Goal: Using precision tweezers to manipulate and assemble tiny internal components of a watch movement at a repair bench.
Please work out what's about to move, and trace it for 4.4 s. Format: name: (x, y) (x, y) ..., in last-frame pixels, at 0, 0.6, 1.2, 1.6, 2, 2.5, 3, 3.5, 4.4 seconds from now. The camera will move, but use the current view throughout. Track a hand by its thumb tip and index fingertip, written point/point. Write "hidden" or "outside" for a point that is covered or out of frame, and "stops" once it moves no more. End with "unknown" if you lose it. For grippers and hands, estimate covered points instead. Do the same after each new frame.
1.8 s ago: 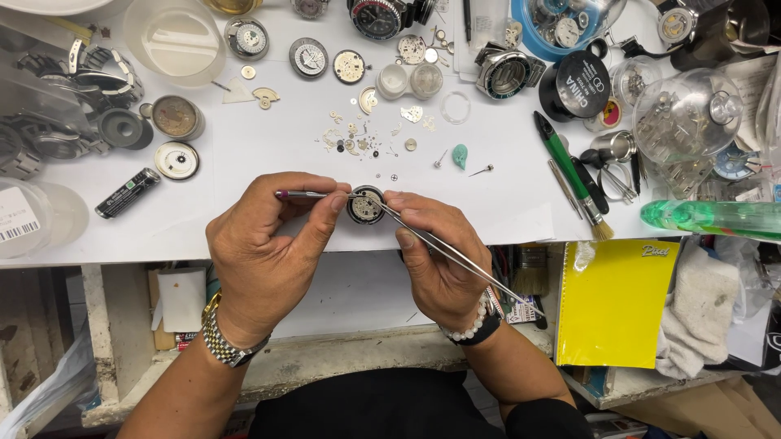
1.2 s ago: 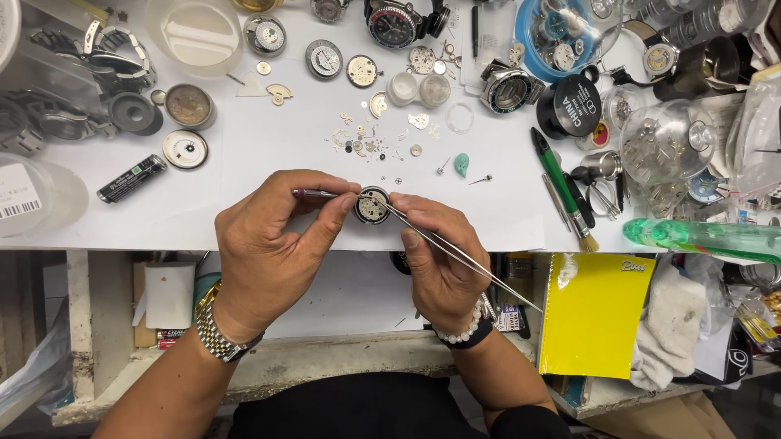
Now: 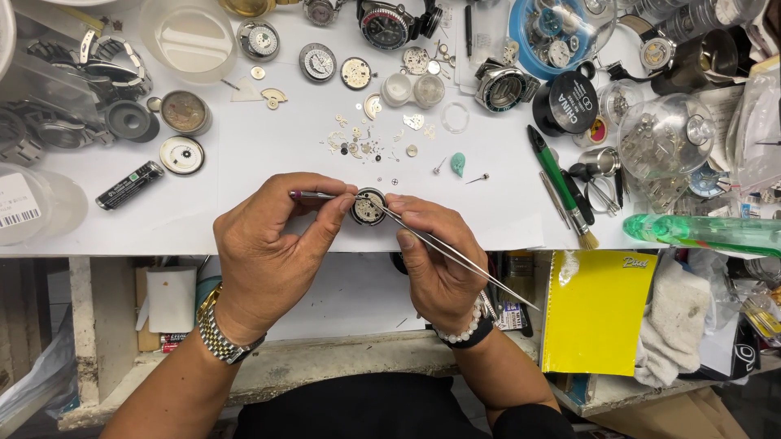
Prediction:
steel precision tweezers: (456, 255) (456, 256) (457, 255) (457, 254) (458, 254) (470, 248) (477, 316) (534, 249) (465, 316)
purple-capped precision screwdriver: (323, 195) (321, 195) (322, 194) (322, 194) (318, 193) (308, 191) (359, 339) (537, 265) (566, 241)
left hand: (349, 195)/(338, 185) (346, 195)/(337, 185) (348, 195)/(337, 185) (347, 196)/(337, 186) (343, 194)/(334, 184) (330, 192)/(323, 180) (373, 323)/(369, 316) (383, 273)/(360, 228) (377, 236)/(363, 151)
right hand: (405, 233)/(407, 217) (406, 232)/(408, 218) (404, 231)/(406, 217) (404, 232)/(406, 216) (407, 230)/(407, 215) (421, 228)/(423, 211) (440, 312)/(428, 291) (525, 237)/(527, 229) (433, 302)/(445, 277)

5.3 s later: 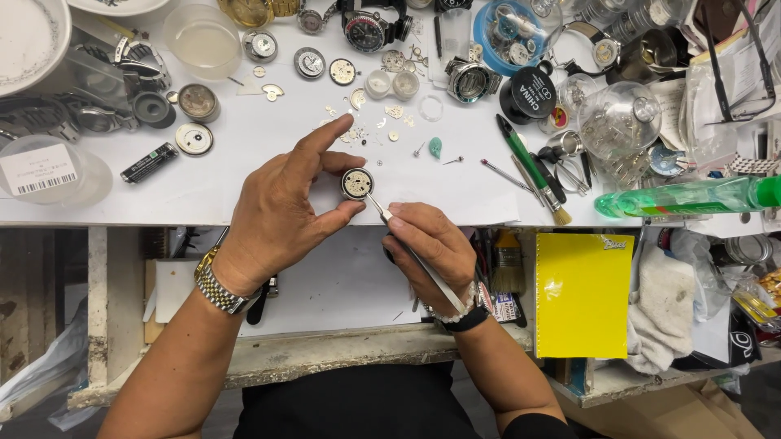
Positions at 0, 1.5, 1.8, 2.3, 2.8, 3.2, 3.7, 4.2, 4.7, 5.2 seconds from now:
steel precision tweezers: (421, 257) (442, 240) (445, 241) (523, 220) (490, 169) (499, 172) (453, 172) (461, 175) (488, 211) (538, 186)
left hand: (360, 206)/(343, 122) (363, 201)/(347, 116) (364, 203)/(352, 117) (371, 204)/(346, 114) (372, 204)/(349, 119) (376, 207)/(349, 108) (368, 203)/(345, 112) (367, 204)/(347, 112) (368, 200)/(343, 110) (371, 198)/(349, 116)
right hand: (389, 239)/(392, 223) (416, 227)/(419, 214) (419, 226)/(421, 213) (499, 186)/(515, 164) (462, 162)/(465, 154) (469, 164)/(478, 142) (424, 157)/(436, 141) (441, 162)/(449, 140) (471, 190)/(468, 165) (534, 198)/(538, 178)

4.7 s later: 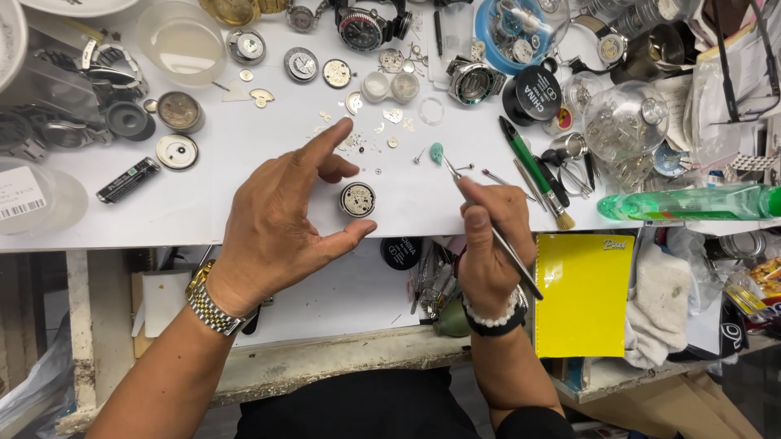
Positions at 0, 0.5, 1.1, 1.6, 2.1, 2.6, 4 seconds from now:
steel precision tweezers: (495, 232) (547, 203) (482, 202) (482, 202) (482, 202) (482, 202) (502, 189)
left hand: (368, 218)/(342, 129) (371, 216)/(347, 133) (368, 213)/(348, 132) (369, 216)/(349, 149) (373, 212)/(343, 199) (374, 214)/(341, 208) (375, 213)/(331, 211)
right hand: (479, 210)/(474, 183) (544, 217)/(547, 194) (468, 182)/(472, 172) (477, 168)/(480, 149) (608, 123)/(610, 112) (519, 193)/(523, 185) (514, 173)/(515, 173)

